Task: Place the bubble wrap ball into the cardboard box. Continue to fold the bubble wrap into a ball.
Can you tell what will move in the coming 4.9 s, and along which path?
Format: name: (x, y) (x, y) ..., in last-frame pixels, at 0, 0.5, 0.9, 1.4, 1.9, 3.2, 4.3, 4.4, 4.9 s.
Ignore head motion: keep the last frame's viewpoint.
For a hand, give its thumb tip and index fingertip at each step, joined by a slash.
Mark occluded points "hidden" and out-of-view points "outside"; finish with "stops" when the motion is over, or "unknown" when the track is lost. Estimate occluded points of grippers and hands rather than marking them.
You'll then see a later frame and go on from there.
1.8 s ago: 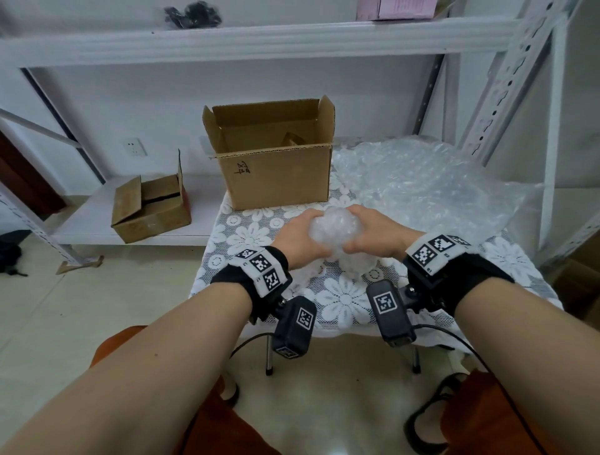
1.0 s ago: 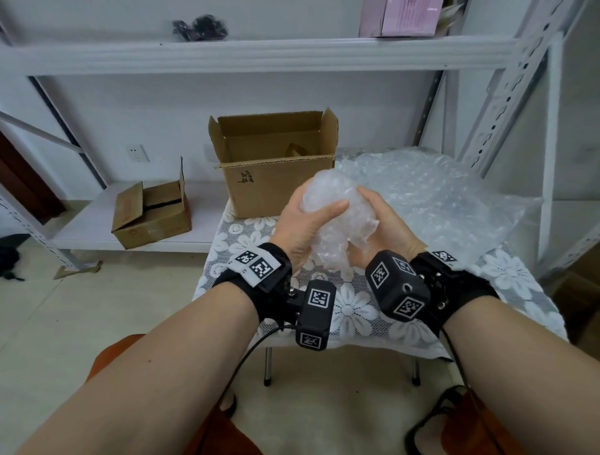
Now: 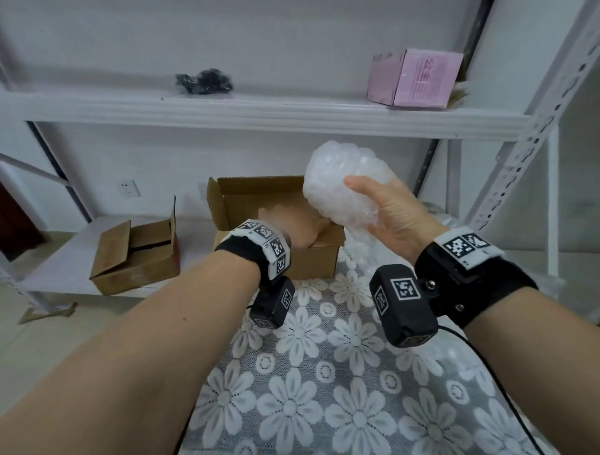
clear bubble wrap sheet: (343, 184) (305, 208) (310, 200) (307, 209) (306, 207) (326, 219) stops
clear bubble wrap sheet: (441, 220) (441, 220) (441, 220) (441, 220) (441, 220) (441, 220) (470, 290) (466, 288) (446, 303)
left hand: (327, 220)/(309, 225) (291, 221)/(261, 235) (292, 218)/(287, 223) (295, 216)/(298, 222) (300, 214)/(296, 228) (388, 322)/(382, 293) (389, 350)/(374, 325) (404, 343)/(380, 326) (419, 280)/(392, 296)
right hand: (343, 182)/(351, 169) (307, 218)/(292, 193) (309, 223)/(291, 203) (315, 216)/(312, 217) (312, 216)/(312, 219) (400, 317)/(394, 298) (452, 311)/(440, 300) (450, 299)/(440, 283) (389, 324)/(377, 314)

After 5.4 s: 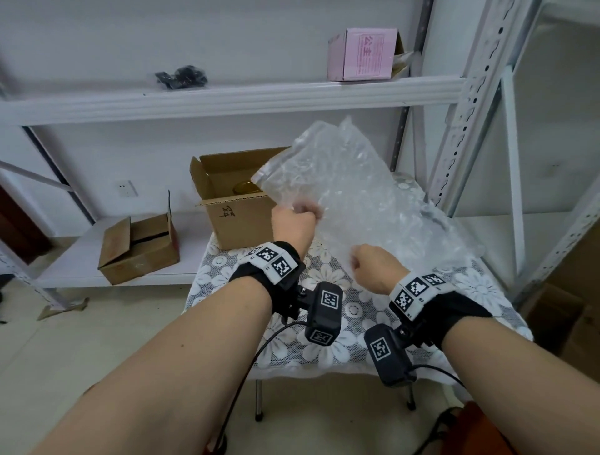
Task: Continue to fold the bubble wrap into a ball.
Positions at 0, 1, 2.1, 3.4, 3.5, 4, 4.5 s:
clear bubble wrap sheet: (342, 192) (323, 199) (317, 192) (306, 218) (306, 219) (302, 225) (308, 226)
left hand: (306, 225)/(322, 213) (293, 230)/(274, 207) (284, 242)/(289, 233) (287, 271)/(287, 277) (291, 277)/(282, 283) (260, 273)/(265, 273) (304, 308)/(313, 286)
right hand: (362, 268)/(354, 273) (345, 281)/(337, 282) (349, 260)/(344, 265) (337, 275)/(356, 278) (340, 274)/(357, 281) (357, 277)/(363, 284) (362, 279)/(369, 283)

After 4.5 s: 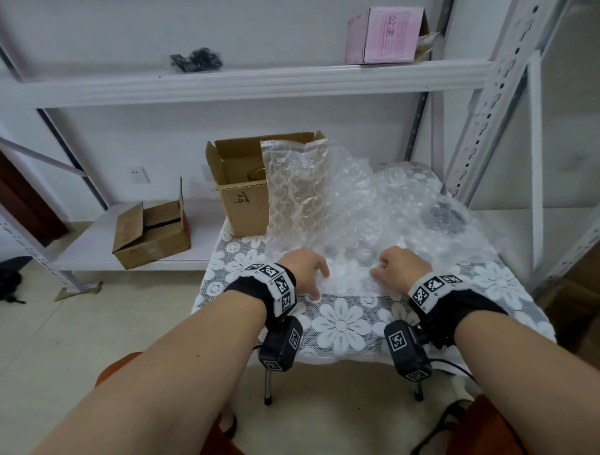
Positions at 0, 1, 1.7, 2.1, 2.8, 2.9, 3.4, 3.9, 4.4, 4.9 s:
clear bubble wrap sheet: (322, 214) (323, 210) (317, 229) (317, 229) (313, 229) (314, 229) (312, 247) (317, 241) stops
left hand: (319, 296)/(327, 274) (307, 276)/(324, 267) (292, 273)/(287, 277) (331, 287)/(324, 274) (316, 282)/(318, 271) (312, 279)/(317, 269) (294, 282)/(296, 287) (326, 284)/(331, 274) (319, 287)/(329, 274) (317, 294)/(328, 272)
right hand: (378, 268)/(385, 273) (357, 272)/(354, 272) (361, 278)/(367, 287) (361, 277)/(372, 282) (341, 277)/(333, 275) (343, 274)/(334, 272) (342, 275)/(351, 278) (343, 274)/(363, 282) (329, 280)/(335, 269) (336, 281)/(331, 275)

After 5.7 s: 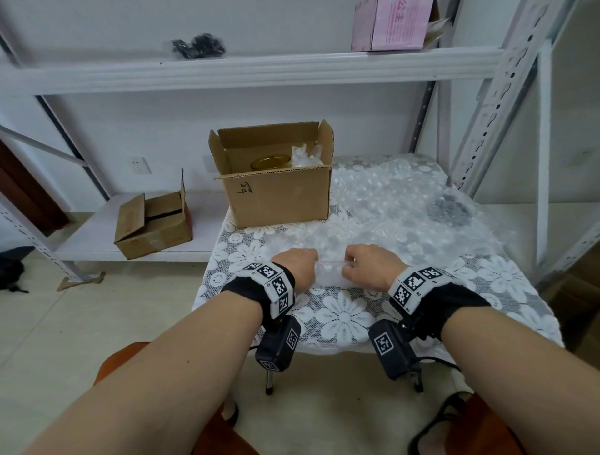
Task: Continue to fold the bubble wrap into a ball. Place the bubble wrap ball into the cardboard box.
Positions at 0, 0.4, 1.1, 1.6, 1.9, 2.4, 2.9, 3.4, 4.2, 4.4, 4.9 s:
clear bubble wrap sheet: (328, 263) (326, 258) (328, 257) (332, 262) (330, 264) (337, 260) (328, 257) (333, 235) (273, 199) (268, 194) (278, 138)
left hand: (304, 270)/(315, 261) (290, 260)/(298, 244) (303, 277)/(305, 257) (300, 260)/(305, 252) (294, 259)/(299, 249) (312, 270)/(320, 242) (289, 263)/(294, 248) (309, 246)/(313, 234) (286, 201)/(288, 203) (281, 201)/(277, 191) (272, 140)/(260, 130)
right hand: (344, 266)/(346, 265) (349, 260)/(357, 261) (354, 274)/(346, 252) (359, 256)/(355, 254) (359, 256)/(358, 259) (366, 250)/(364, 240) (349, 269)/(358, 256) (347, 245)/(338, 251) (283, 202)/(275, 210) (269, 187)/(268, 196) (281, 147)/(275, 146)

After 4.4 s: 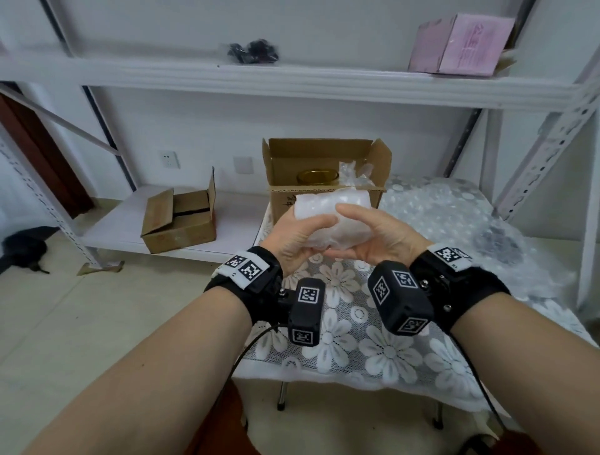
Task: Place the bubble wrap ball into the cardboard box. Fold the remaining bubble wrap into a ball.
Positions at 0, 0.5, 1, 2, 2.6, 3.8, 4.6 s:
clear bubble wrap sheet: (333, 218) (360, 165) (324, 141) (281, 163) (279, 169) (296, 173) (296, 173)
clear bubble wrap sheet: (464, 230) (464, 230) (464, 230) (464, 230) (464, 230) (464, 230) (459, 254)
left hand: (340, 224)/(330, 211) (347, 163)/(327, 148) (340, 194)/(313, 186) (332, 205)/(318, 185) (332, 203)/(323, 183) (411, 248)/(398, 264) (438, 316)/(430, 262)
right hand: (332, 209)/(323, 215) (353, 170)/(339, 166) (324, 154)/(325, 134) (285, 165)/(281, 155) (284, 174)/(287, 175) (434, 276)/(437, 256) (438, 300)/(433, 295)

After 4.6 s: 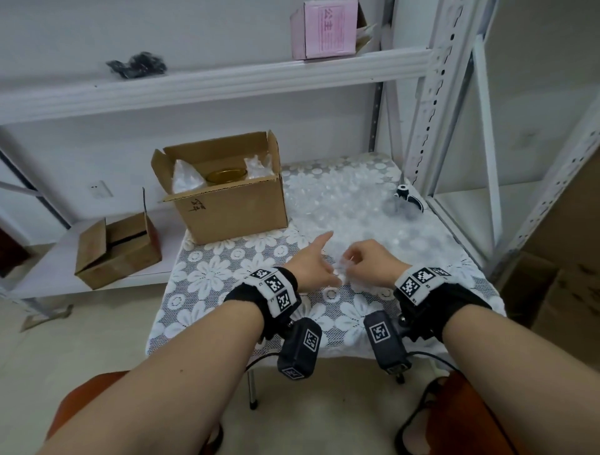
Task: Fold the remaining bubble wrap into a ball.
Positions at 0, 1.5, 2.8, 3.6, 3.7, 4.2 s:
clear bubble wrap sheet: (361, 220) (329, 237) (328, 232) (322, 238) (321, 241) (326, 238)
left hand: (342, 281)/(333, 233) (286, 259)/(281, 270) (308, 265)/(318, 258) (293, 267)/(291, 274) (291, 267)/(291, 274) (328, 276)/(322, 268)
right hand: (345, 266)/(342, 263) (371, 254)/(378, 262) (356, 257)/(350, 238) (342, 258)/(344, 263) (341, 258)/(343, 265) (334, 261)/(338, 264)

